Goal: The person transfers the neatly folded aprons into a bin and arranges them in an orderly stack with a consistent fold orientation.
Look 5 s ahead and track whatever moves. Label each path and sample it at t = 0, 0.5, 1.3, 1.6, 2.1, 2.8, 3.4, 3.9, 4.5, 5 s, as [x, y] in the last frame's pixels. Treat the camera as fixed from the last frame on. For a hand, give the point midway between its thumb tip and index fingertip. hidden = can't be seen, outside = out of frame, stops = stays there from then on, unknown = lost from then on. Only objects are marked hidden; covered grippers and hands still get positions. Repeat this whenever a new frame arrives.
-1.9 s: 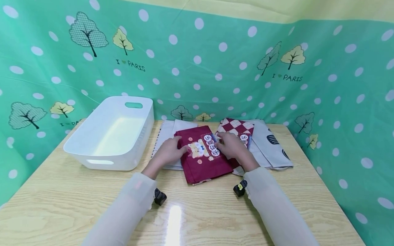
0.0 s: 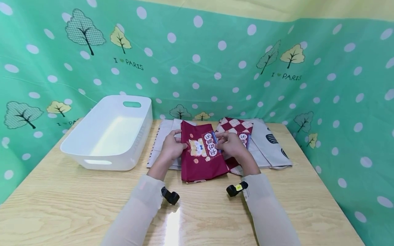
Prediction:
dark red folded apron with cartoon print: [202, 150] [202, 150] [202, 144] [201, 142] [199, 139] [193, 130] [183, 124] [175, 119] [164, 117] [154, 117]
left hand: [181, 138] [181, 136] [180, 130] [180, 127] [176, 124] [170, 114] [157, 109] [148, 104] [139, 103] [131, 102]
right hand: [214, 141] [214, 139] [215, 133] [215, 130] [212, 128] [207, 119] [197, 112] [191, 107] [182, 105] [173, 105]

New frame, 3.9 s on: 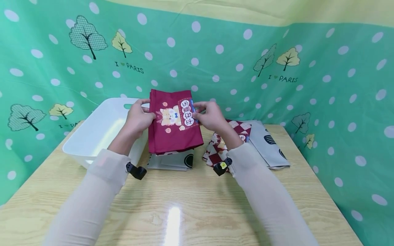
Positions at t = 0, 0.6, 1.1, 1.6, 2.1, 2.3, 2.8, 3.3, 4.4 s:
dark red folded apron with cartoon print: [174, 120] [164, 119] [154, 118] [141, 119] [129, 118] [124, 117] [116, 116] [110, 119] [109, 142]
left hand: [149, 106] [140, 104] [131, 104] [123, 105] [112, 102] [108, 101] [101, 100] [96, 102] [91, 103]
right hand: [190, 109] [181, 106] [172, 106] [162, 108] [152, 108] [147, 107] [140, 108] [135, 114] [138, 119]

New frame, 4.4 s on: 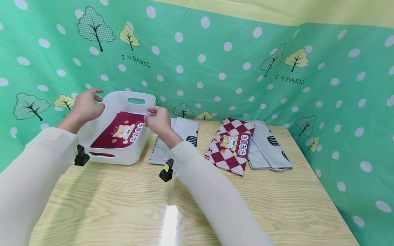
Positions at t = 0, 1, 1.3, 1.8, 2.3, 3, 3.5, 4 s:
light gray folded apron with black utensil print: [182, 133] [182, 133] [182, 133] [182, 133] [182, 133] [182, 133] [174, 141] [177, 141]
left hand: [97, 95] [133, 107] [143, 111] [158, 119] [170, 126] [171, 138] [167, 140] [167, 140]
right hand: [143, 114] [167, 111] [175, 114] [183, 118] [189, 124] [188, 135] [186, 142] [190, 138]

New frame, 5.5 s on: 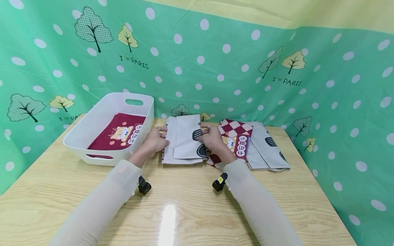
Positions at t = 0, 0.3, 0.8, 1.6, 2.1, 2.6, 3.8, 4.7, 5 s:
light gray folded apron with black utensil print: [183, 139] [184, 138] [185, 135] [185, 128] [183, 122] [176, 117] [150, 112] [132, 112] [127, 112]
left hand: [164, 137] [165, 136] [165, 131] [165, 123] [161, 116] [153, 112] [127, 107] [109, 106] [104, 105]
right hand: [197, 131] [198, 131] [200, 128] [201, 120] [199, 114] [192, 110] [168, 105] [149, 104] [145, 106]

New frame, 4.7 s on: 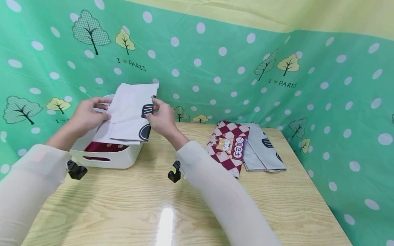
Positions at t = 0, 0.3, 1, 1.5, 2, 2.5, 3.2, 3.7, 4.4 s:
light gray folded apron with black utensil print: [129, 113] [124, 113] [114, 116] [118, 134] stops
left hand: [106, 108] [101, 106] [90, 109] [88, 113] [91, 114] [103, 115] [135, 116] [147, 119] [176, 120]
right hand: [147, 106] [142, 108] [132, 112] [135, 114] [139, 114] [148, 111] [177, 116] [204, 120] [222, 114]

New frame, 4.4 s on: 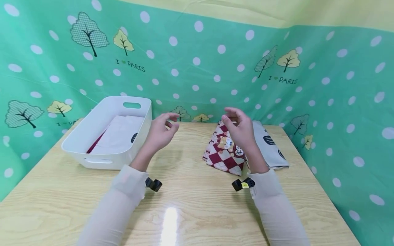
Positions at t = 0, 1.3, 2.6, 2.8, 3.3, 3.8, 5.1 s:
red and white checkered folded apron: [227, 145] [227, 145] [229, 146] [227, 146] [225, 147] [225, 145] [219, 137]
left hand: [176, 120] [208, 133] [209, 144] [208, 145] [209, 149] [207, 147] [201, 138]
right hand: [221, 112] [245, 115] [243, 142] [241, 143] [238, 142] [236, 138] [231, 128]

